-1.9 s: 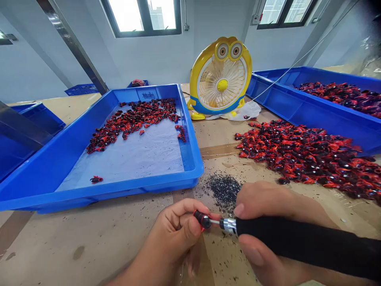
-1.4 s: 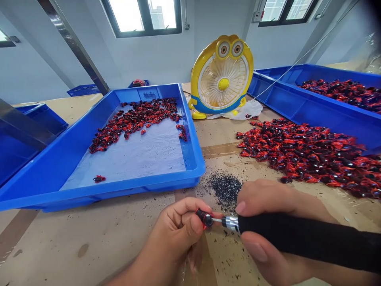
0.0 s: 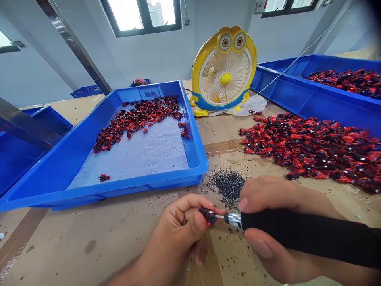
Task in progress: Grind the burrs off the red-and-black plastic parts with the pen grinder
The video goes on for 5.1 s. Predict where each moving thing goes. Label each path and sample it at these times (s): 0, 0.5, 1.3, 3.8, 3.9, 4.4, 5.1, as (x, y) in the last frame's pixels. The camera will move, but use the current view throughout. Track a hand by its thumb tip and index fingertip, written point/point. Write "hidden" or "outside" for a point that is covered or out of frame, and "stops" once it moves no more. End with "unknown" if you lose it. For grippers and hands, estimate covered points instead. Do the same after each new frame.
small red-and-black plastic part: (208, 214) (206, 211) (205, 209) (198, 207) (199, 206) (208, 215) (208, 213)
black pen grinder: (300, 233) (298, 233) (297, 232) (355, 272) (357, 270) (355, 236) (327, 248)
left hand: (204, 213)/(213, 213) (202, 207)/(210, 209) (205, 208)/(208, 208) (192, 201)/(202, 206) (194, 201)/(201, 203) (214, 216)/(216, 210) (210, 214)/(212, 208)
right hand: (235, 224)/(245, 214) (236, 227)/(247, 222) (235, 223)/(242, 212) (271, 279)/(264, 241) (258, 267)/(274, 241) (272, 226)/(275, 214) (248, 229)/(256, 221)

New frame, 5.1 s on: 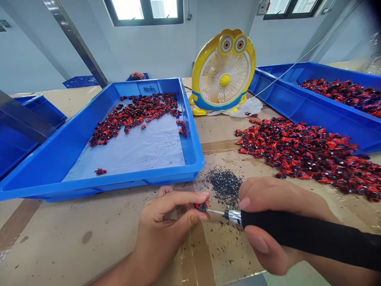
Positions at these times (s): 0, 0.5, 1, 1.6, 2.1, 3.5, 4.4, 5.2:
small red-and-black plastic part: (202, 207) (202, 208) (204, 209) (204, 210) (204, 211) (205, 214) (204, 214) (207, 216)
black pen grinder: (299, 233) (285, 228) (277, 223) (282, 216) (282, 218) (304, 235) (292, 232) (290, 230)
left hand: (204, 207)/(207, 202) (204, 208)/(208, 203) (203, 207)/(209, 204) (208, 209)/(209, 205) (209, 213)/(210, 205) (211, 214)/(211, 209) (207, 213)/(211, 207) (213, 217)/(214, 212)
right hand: (237, 219)/(244, 212) (228, 214)/(231, 212) (226, 208)/(227, 210) (224, 206)/(228, 204) (224, 210)/(229, 208) (221, 235)/(235, 216) (230, 226)/(237, 220) (239, 222)/(237, 217)

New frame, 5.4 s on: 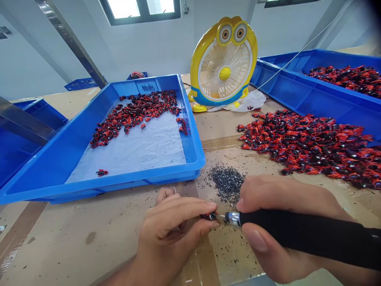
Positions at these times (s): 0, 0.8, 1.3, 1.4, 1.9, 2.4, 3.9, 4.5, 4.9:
small red-and-black plastic part: (210, 216) (208, 215) (205, 214) (205, 211) (205, 209) (208, 211) (206, 214) (206, 210) (207, 211)
black pen grinder: (299, 233) (316, 230) (336, 242) (335, 241) (306, 227) (294, 224) (321, 235) (304, 228) (288, 221)
left hand: (214, 215)/(217, 212) (215, 215)/(215, 212) (212, 213)/(210, 209) (208, 209)/(208, 208) (203, 205)/(209, 207) (204, 207)/(212, 206) (211, 216)/(209, 210) (208, 210)/(207, 207) (200, 206)/(208, 208)
right hand: (244, 215)/(239, 212) (264, 231)/(270, 221) (270, 240)/(277, 228) (254, 234)/(267, 224) (240, 212)/(248, 210) (230, 211)/(234, 211) (229, 245)/(250, 213) (216, 235)/(233, 207) (229, 210)/(230, 209)

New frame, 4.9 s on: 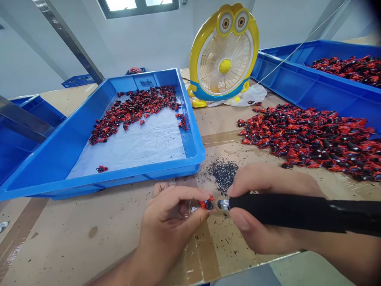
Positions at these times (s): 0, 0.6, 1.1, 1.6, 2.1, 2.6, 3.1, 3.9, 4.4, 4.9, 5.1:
small red-and-black plastic part: (207, 204) (207, 204) (207, 201) (208, 206) (208, 207) (207, 208) (209, 210) (211, 213) (214, 216) stops
black pen grinder: (289, 212) (287, 218) (290, 199) (289, 199) (306, 215) (326, 210) (315, 228) (303, 224) (294, 221) (289, 218) (289, 216)
left hand: (200, 200)/(209, 202) (206, 201)/(211, 201) (207, 203)/(210, 199) (207, 204)/(210, 200) (215, 206)/(212, 201) (215, 210)/(211, 203) (215, 212)/(213, 203) (212, 211)/(215, 206) (214, 210)/(219, 208) (217, 212)/(217, 210) (220, 211)/(217, 209)
right hand: (230, 202)/(231, 202) (230, 209)/(234, 206) (230, 199)/(238, 203) (227, 197)/(235, 197) (241, 211)/(250, 204) (231, 251)/(247, 206) (245, 224)/(263, 217) (220, 222)/(233, 209) (233, 221)/(243, 216) (236, 216)/(242, 215) (234, 216)/(240, 212)

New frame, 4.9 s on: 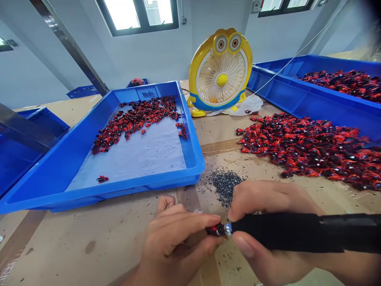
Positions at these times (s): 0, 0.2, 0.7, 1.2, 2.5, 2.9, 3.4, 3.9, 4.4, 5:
small red-and-black plastic part: (215, 230) (215, 228) (209, 225) (210, 223) (209, 223) (208, 223) (208, 223) (208, 222) (208, 222) (207, 218)
black pen grinder: (289, 232) (289, 229) (318, 233) (322, 235) (310, 244) (309, 243) (310, 245) (310, 245) (310, 245) (322, 239)
left hand: (218, 224)/(218, 223) (221, 224)/(219, 222) (218, 228)/(209, 221) (219, 224)/(211, 218) (211, 219)/(212, 215) (211, 220)/(212, 216) (210, 220)/(211, 214) (211, 220)/(211, 214) (209, 221)/(211, 215) (215, 221)/(209, 213)
right hand: (237, 230)/(243, 228) (235, 229)/(240, 225) (283, 234)/(267, 221) (280, 250)/(275, 235) (232, 236)/(247, 227) (219, 245)/(235, 222) (236, 240)/(250, 232) (235, 243)/(249, 229) (235, 239)/(250, 230) unknown

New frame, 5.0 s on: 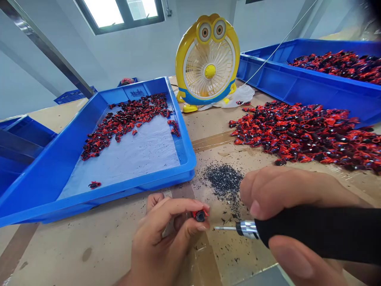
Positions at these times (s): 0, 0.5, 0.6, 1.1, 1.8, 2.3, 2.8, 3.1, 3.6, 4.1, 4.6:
small red-and-black plastic part: (199, 215) (204, 220) (207, 221) (208, 220) (210, 220) (197, 214) (202, 211) (203, 212) stops
black pen grinder: (307, 231) (307, 234) (310, 231) (306, 225) (307, 224) (330, 206) (319, 212) (295, 217) (287, 223) (288, 223) (289, 218)
left hand: (207, 217)/(202, 210) (208, 218)/(209, 214) (213, 218)/(210, 216) (216, 224)/(209, 218) (210, 215)/(212, 215) (188, 209)/(198, 206) (197, 210)/(202, 206) (199, 211)/(209, 207) (195, 212)/(204, 207) (196, 214)/(201, 211) (198, 213)/(202, 207)

